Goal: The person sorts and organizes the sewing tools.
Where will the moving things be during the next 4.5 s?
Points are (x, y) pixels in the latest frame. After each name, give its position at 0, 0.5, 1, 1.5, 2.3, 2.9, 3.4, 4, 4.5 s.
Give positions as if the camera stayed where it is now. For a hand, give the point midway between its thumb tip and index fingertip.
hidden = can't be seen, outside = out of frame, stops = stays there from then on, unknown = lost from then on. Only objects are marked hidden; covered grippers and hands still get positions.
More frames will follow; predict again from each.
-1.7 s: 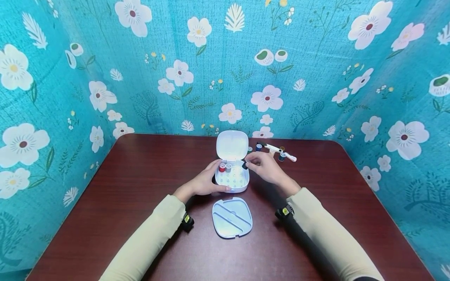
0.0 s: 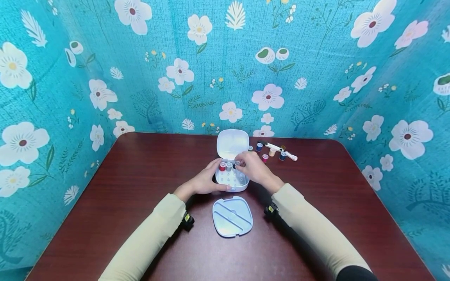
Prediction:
right hand: (239, 165) (238, 166) (237, 167) (236, 167) (238, 168) (242, 167) (248, 169) (255, 169) (263, 166)

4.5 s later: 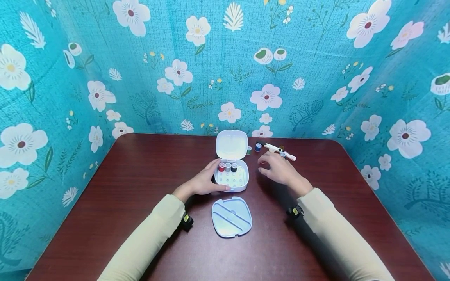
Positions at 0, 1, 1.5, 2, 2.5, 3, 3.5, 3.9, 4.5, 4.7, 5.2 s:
pink thread spool: (264, 158) (264, 158) (264, 159) (262, 159) (258, 161) (255, 162) (251, 162) (249, 161) (244, 162) (243, 163) (241, 164)
right hand: (262, 166) (267, 157) (265, 157) (265, 158) (262, 158) (259, 159) (255, 159) (252, 159) (248, 160) stops

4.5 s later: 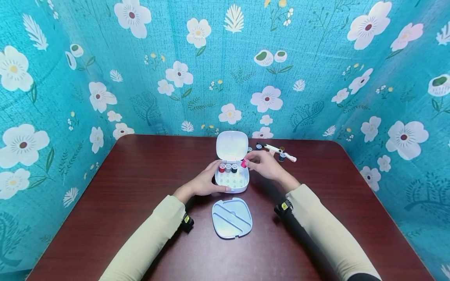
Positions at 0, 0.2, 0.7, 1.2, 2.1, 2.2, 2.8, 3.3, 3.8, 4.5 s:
right hand: (248, 161) (248, 162) (246, 164) (245, 165) (243, 167) (243, 167) (243, 169) (243, 169) (246, 167) (249, 168)

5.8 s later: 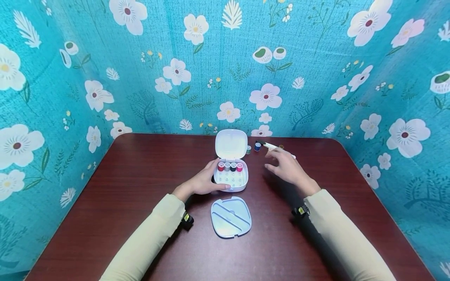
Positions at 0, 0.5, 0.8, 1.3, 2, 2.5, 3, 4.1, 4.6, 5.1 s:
dark green thread spool: (281, 156) (281, 156) (281, 156) (281, 155) (281, 156) (280, 156) (277, 158) (269, 161) (264, 163) (259, 163)
right hand: (269, 161) (278, 159) (282, 157) (285, 154) (285, 153) (284, 154) (282, 154) (274, 157) (269, 159) (264, 160)

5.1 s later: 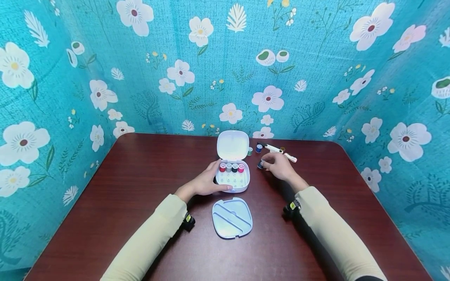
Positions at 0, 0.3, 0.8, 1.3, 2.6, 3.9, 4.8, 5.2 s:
dark green thread spool: (261, 165) (257, 165) (254, 165) (251, 166) (238, 167) (228, 171) (223, 173) (223, 173)
right hand: (266, 162) (262, 161) (258, 161) (255, 162) (241, 164) (231, 170) (227, 172) (226, 172)

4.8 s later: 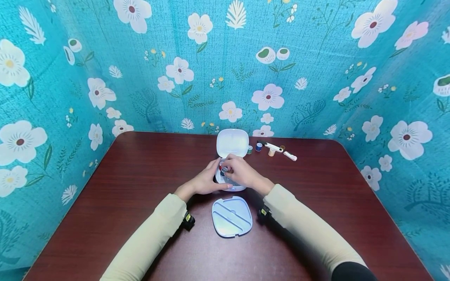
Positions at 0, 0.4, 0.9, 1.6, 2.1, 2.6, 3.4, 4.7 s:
right hand: (226, 171) (226, 171) (224, 172) (229, 168) (235, 169) (238, 170) (243, 169) (254, 170)

